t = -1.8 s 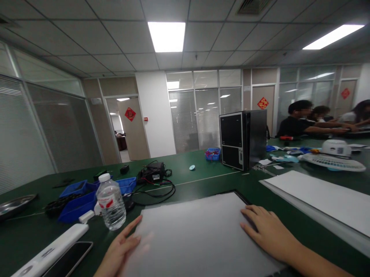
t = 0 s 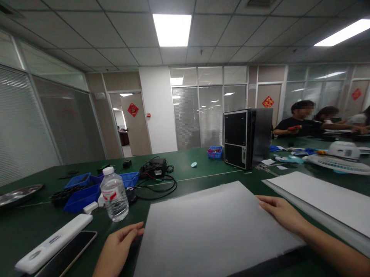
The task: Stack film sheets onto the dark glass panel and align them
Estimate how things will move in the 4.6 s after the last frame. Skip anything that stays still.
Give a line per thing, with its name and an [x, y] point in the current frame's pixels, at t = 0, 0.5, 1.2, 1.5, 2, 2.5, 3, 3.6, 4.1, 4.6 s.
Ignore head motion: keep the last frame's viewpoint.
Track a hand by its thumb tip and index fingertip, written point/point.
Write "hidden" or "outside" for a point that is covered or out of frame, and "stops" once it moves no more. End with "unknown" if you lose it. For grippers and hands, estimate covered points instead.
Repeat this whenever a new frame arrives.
translucent film sheet: [208, 228] [208, 232] [207, 235] [206, 234] [205, 233] [204, 236] [209, 236] [178, 238] stops
opaque white sheet: [330, 198] [330, 198] [330, 198] [330, 198] [330, 198] [330, 198] [330, 198] [337, 203] [274, 219] [253, 223]
left hand: [140, 226]/[144, 224] [139, 231]/[144, 229] [141, 236]/[148, 231] [141, 236]/[147, 228] [142, 236]/[146, 228] [142, 235]/[145, 228] [143, 236]/[148, 227] [144, 238]/[149, 227] [144, 238]/[149, 227] [143, 238]/[146, 223]
right hand: [258, 202]/[252, 200] [259, 203]/[252, 202] [258, 205]/[252, 204] [257, 204]/[251, 203] [256, 207]/[251, 205] [253, 213]/[249, 201] [259, 210]/[253, 200] [299, 201]/[294, 201] [244, 239]/[247, 241] [263, 207]/[263, 209]

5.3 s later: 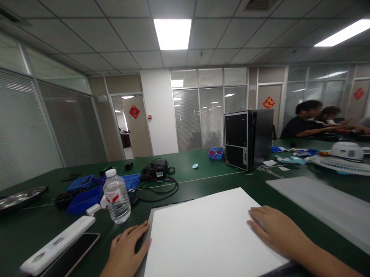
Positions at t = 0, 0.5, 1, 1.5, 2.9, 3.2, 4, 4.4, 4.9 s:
translucent film sheet: [328, 205] [328, 205] [329, 201] [311, 201] [213, 232] [208, 232] [210, 234] [210, 234] hidden
translucent film sheet: hidden hidden hidden hidden [319, 203] [319, 203] [318, 201] [307, 202] [244, 223]
left hand: [147, 238]/[150, 225] [147, 238]/[150, 226] [143, 244]/[150, 228] [141, 245]/[151, 228] [148, 240]/[151, 226] stops
right hand: [249, 221]/[248, 218] [251, 220]/[246, 215] [297, 201]/[307, 208] [269, 201]/[269, 203] [251, 217]/[247, 215] [249, 223]/[244, 223] [294, 206]/[288, 201] [281, 203]/[265, 188] [247, 249]/[231, 228]

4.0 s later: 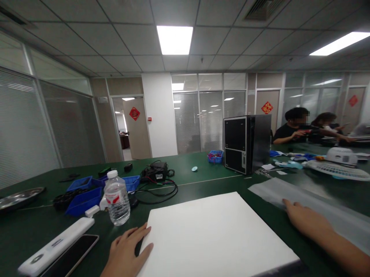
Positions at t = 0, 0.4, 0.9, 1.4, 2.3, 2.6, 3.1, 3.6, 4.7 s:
translucent film sheet: [312, 204] [301, 204] [242, 222] [224, 230] [209, 231] stops
right hand: [291, 209]/[285, 204] [278, 206]/[263, 191] [245, 250]/[229, 230] [259, 211]/[258, 212] [249, 226]/[241, 218] [249, 220]/[244, 213] [251, 220]/[250, 208] [251, 220]/[251, 208] [252, 215]/[255, 210]

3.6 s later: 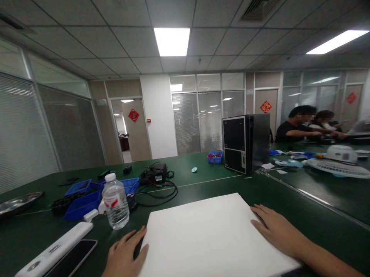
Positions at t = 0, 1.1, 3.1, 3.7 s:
opaque white sheet: [209, 237] [210, 238] [207, 222] [205, 222]
translucent film sheet: [209, 237] [210, 238] [207, 222] [205, 222]
left hand: [143, 245]/[146, 230] [144, 243]/[146, 230] [143, 239]/[151, 231] [144, 247]/[154, 237]
right hand: [253, 222]/[252, 210] [253, 217]/[257, 212] [274, 203]/[276, 188] [262, 229]/[251, 225]

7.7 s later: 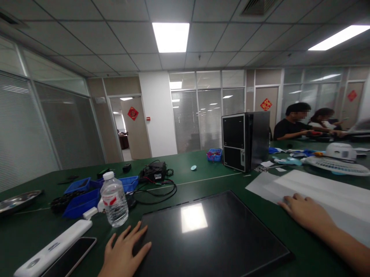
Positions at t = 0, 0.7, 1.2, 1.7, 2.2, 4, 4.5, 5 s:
translucent film sheet: [301, 202] [307, 203] [264, 217] [225, 230] [202, 237] [206, 236] stops
translucent film sheet: hidden hidden hidden hidden hidden [285, 192] [309, 198] [258, 210]
left hand: [147, 242]/[146, 228] [144, 243]/[147, 229] [143, 243]/[147, 230] [143, 241]/[147, 230] [142, 243]/[146, 229] [142, 245]/[146, 227] stops
right hand: [280, 202]/[285, 202] [278, 195]/[279, 195] unknown

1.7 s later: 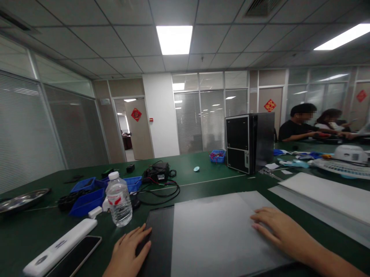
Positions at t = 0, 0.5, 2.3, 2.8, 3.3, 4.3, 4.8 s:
translucent film sheet: [231, 232] [208, 239] [211, 238] [211, 238] [211, 238] [211, 238] hidden
translucent film sheet: hidden hidden [292, 195] [318, 202] [264, 213] [223, 233] [211, 235]
right hand: [256, 231]/[249, 221] [256, 256]/[242, 245] [301, 205]/[306, 202] [301, 207]/[295, 207] [257, 229]/[253, 229] [259, 216]/[255, 210] [257, 231]/[248, 221]

